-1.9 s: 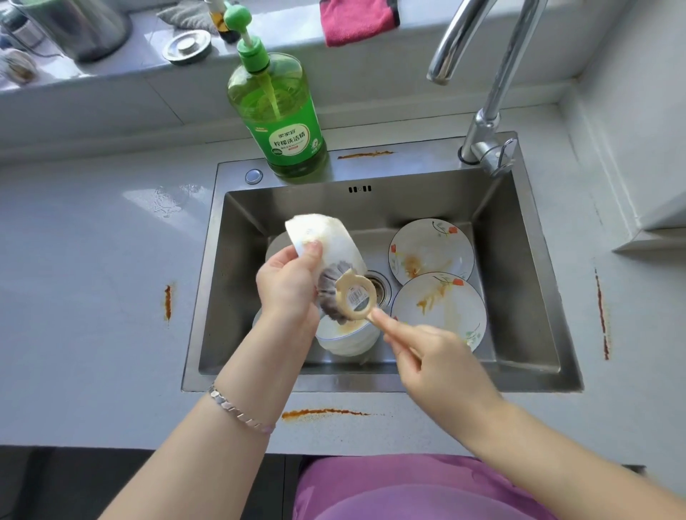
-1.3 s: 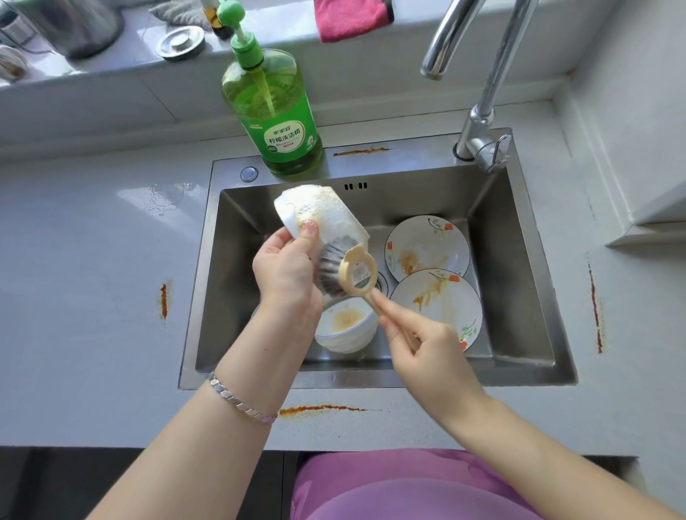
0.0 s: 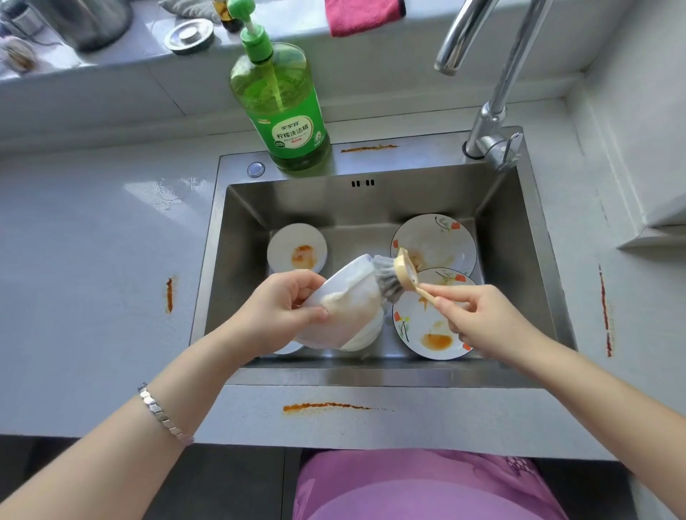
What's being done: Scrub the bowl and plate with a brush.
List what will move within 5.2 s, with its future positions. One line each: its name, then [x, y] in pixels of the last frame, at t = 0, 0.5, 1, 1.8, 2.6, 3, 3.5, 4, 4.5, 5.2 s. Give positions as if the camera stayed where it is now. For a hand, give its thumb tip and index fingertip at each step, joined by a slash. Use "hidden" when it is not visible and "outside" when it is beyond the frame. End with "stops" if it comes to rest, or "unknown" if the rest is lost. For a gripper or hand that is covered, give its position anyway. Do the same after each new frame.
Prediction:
wooden-handled dish brush: [403, 273] [398, 275] [404, 252] [393, 231] [422, 243] [407, 243] [366, 238] [353, 248] [364, 199] [436, 241]
plain white bowl: [345, 306] [343, 315] [327, 249] [347, 267] [365, 235] [355, 228] [352, 234] stops
white bowl with blue rim and blue flowers: [297, 250] [297, 250] [297, 250] [297, 250] [297, 250] [297, 250] [297, 250] [252, 185] [254, 190] [365, 278]
left hand: [329, 312]/[338, 295] [330, 318]/[340, 305] [309, 250]/[307, 240] [332, 259]/[332, 250] [359, 257]/[359, 257] [362, 268]/[359, 268] [309, 248]/[298, 242] [283, 269]/[273, 258] [274, 269]/[260, 240] [353, 310]/[336, 266]
right hand: [434, 295]/[412, 278] [428, 291]/[403, 278] [432, 280]/[414, 260] [416, 262]/[401, 245] [438, 260]/[425, 251] [422, 257]/[410, 243] [385, 251]/[371, 239] [372, 260]/[356, 249] [363, 234]/[369, 206] [434, 285]/[439, 253]

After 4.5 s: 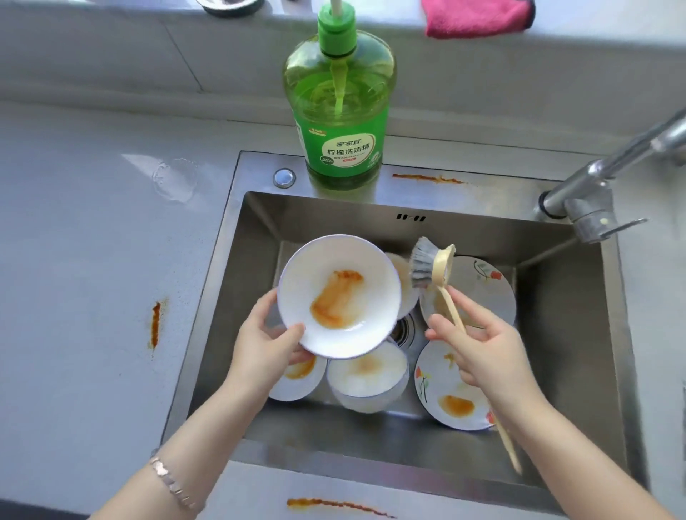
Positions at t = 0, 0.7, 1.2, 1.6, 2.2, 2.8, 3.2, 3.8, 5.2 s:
wooden-handled dish brush: [441, 268] [539, 354] [420, 459] [416, 435] [427, 420] [425, 409] [422, 430] [473, 472] [579, 352]
white bowl with blue rim and blue flowers: [339, 296] [471, 420] [457, 459] [469, 484] [466, 458] [473, 459] [422, 408] [441, 465] [440, 389]
left hand: [300, 325]/[286, 285] [435, 460]/[397, 359] [423, 464]/[389, 371] [429, 482]/[405, 381] [427, 454]/[401, 371] [419, 445]/[413, 364] [377, 400]/[369, 337] [387, 425]/[404, 373] [383, 389]/[365, 322]
right hand: [432, 315]/[444, 278] [531, 416]/[536, 366] [469, 488]/[426, 464] [460, 463]/[426, 442] [475, 452]/[439, 432] [476, 431]/[434, 403] [466, 444]/[432, 437] [520, 485]/[488, 488] [596, 412]/[575, 371]

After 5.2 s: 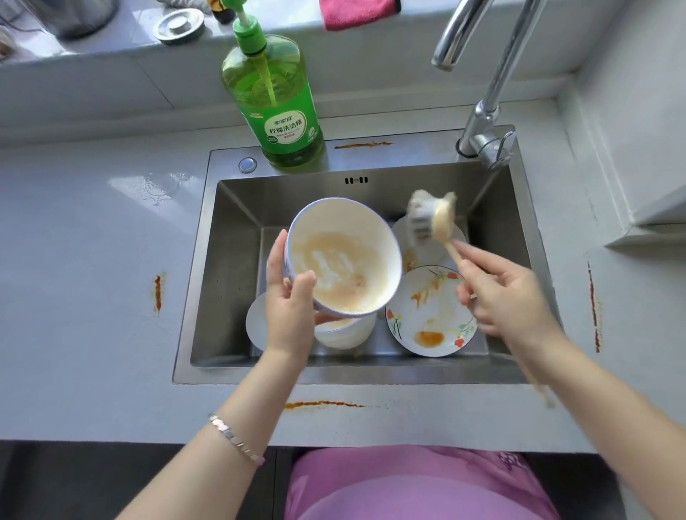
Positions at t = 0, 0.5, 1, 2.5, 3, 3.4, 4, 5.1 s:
wooden-handled dish brush: [441, 220] [376, 356] [389, 348] [347, 288] [362, 275] [373, 282] [429, 243] [416, 268]
white bowl with blue rim and blue flowers: [343, 257] [366, 326] [372, 327] [371, 278] [367, 299] [366, 296] [377, 300] [366, 303]
left hand: [311, 271]/[290, 225] [323, 307]/[342, 265] [335, 303]/[354, 272] [330, 277]/[333, 240] [328, 291]/[333, 248] [327, 290]/[331, 255] [332, 302]/[337, 271] [367, 320]/[368, 294]
right hand: [458, 258]/[444, 236] [412, 358]/[388, 360] [412, 350]/[395, 357] [375, 313]/[353, 299] [391, 296]/[368, 285] [399, 302]/[379, 294] [431, 291]/[420, 262] [441, 299]/[423, 274]

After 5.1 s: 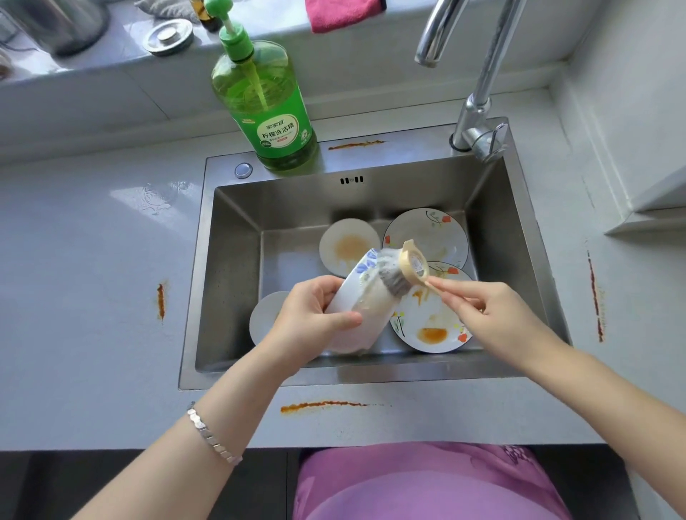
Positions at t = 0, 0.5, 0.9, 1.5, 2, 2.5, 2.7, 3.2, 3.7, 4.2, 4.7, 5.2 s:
wooden-handled dish brush: [411, 265] [404, 253] [400, 246] [409, 237] [408, 240] [370, 257] [363, 260] [363, 221] [350, 244] [381, 259] [408, 263] [385, 268]
white bowl with blue rim and blue flowers: [362, 302] [361, 299] [354, 283] [347, 269] [342, 264] [333, 268] [329, 268] [345, 276] [311, 218] [316, 215] [339, 265] [330, 303]
left hand: [363, 319]/[364, 293] [363, 315]/[362, 290] [359, 302]/[355, 273] [334, 289]/[340, 258] [328, 275]/[325, 244] [328, 254]/[327, 246] [329, 257]/[330, 249] [333, 258]/[338, 248] [307, 221]/[306, 211] [305, 214]/[303, 203] [318, 267]/[318, 253] [311, 288]/[317, 278]
right hand: [437, 295]/[418, 271] [436, 279]/[411, 263] [435, 276]/[411, 255] [446, 265]/[423, 243] [438, 262]/[419, 245] [399, 288]/[379, 267] [389, 293]/[367, 271] [387, 251]/[365, 227] [368, 289]/[355, 256] [395, 296]/[385, 268] [427, 291]/[411, 276] [414, 287]/[394, 269]

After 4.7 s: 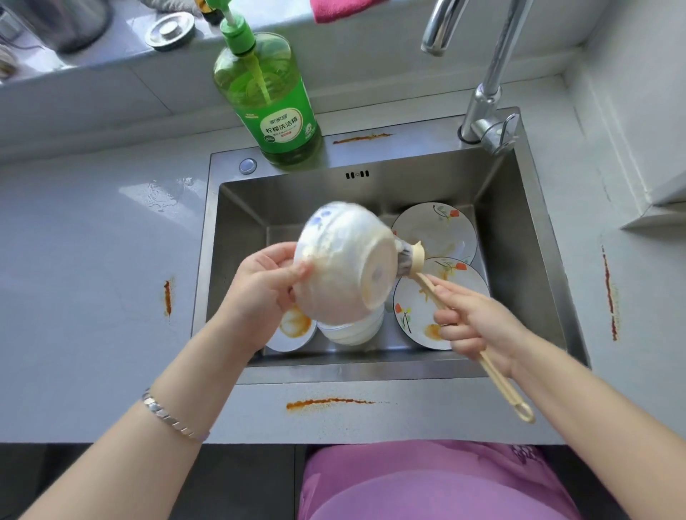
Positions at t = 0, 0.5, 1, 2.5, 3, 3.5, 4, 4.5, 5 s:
wooden-handled dish brush: [415, 259] [390, 265] [400, 238] [411, 235] [363, 264] [353, 272] [355, 265] [370, 214] [436, 225]
white bowl with blue rim and blue flowers: [344, 263] [334, 300] [335, 262] [357, 230] [347, 232] stops
white bowl with ring-shaped sauce stain: [293, 327] [293, 327] [293, 327] [293, 327] [263, 280] [251, 289] [244, 264] [243, 245] [344, 295]
left hand: [321, 265]/[322, 251] [315, 286]/[322, 276] [309, 254]/[316, 244] [354, 244]/[356, 244] [281, 300]/[279, 291] [265, 305]/[274, 306] [251, 294]/[257, 292] [284, 274]/[287, 264] [366, 326]/[342, 268]
right hand: [434, 289]/[417, 273] [420, 285]/[400, 266] [422, 271]/[407, 248] [427, 252]/[413, 238] [378, 282]/[365, 271] [365, 295]/[357, 281] [373, 285]/[356, 272] [363, 261]/[377, 224] [443, 255]/[438, 240]

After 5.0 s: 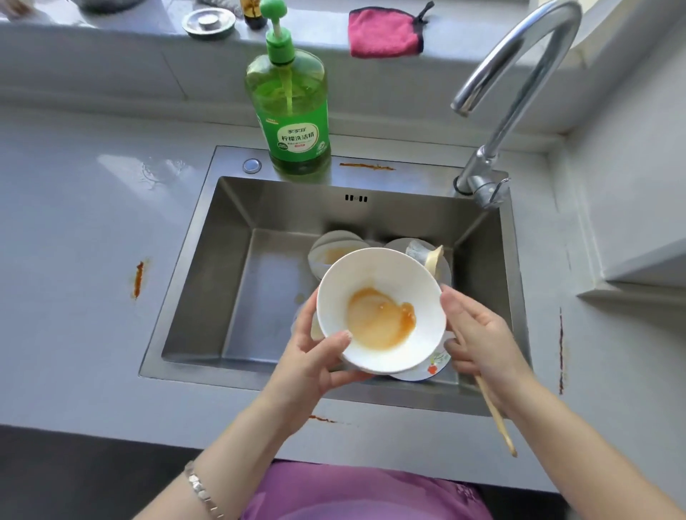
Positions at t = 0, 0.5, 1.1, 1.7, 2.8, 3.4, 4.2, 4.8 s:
wooden-handled dish brush: [432, 262] [348, 343] [341, 335] [339, 328] [345, 351] [412, 273] [446, 246] [362, 345]
white bowl with ring-shaped sauce stain: [382, 310] [364, 325] [352, 317] [348, 315] [332, 323] [355, 318] [351, 287] [347, 326]
left hand: [356, 344]/[337, 285] [357, 346]/[333, 283] [340, 335]/[324, 272] [331, 333]/[316, 271] [307, 323]/[301, 282] [324, 311]/[331, 270] [333, 308]/[304, 258] [318, 317]/[318, 281]
right hand: [436, 291]/[430, 276] [382, 359]/[350, 348] [373, 359]/[346, 345] [374, 353]/[348, 337] [378, 363]/[352, 360] [404, 325]/[409, 287] [442, 282]/[442, 257] [388, 360]/[366, 356]

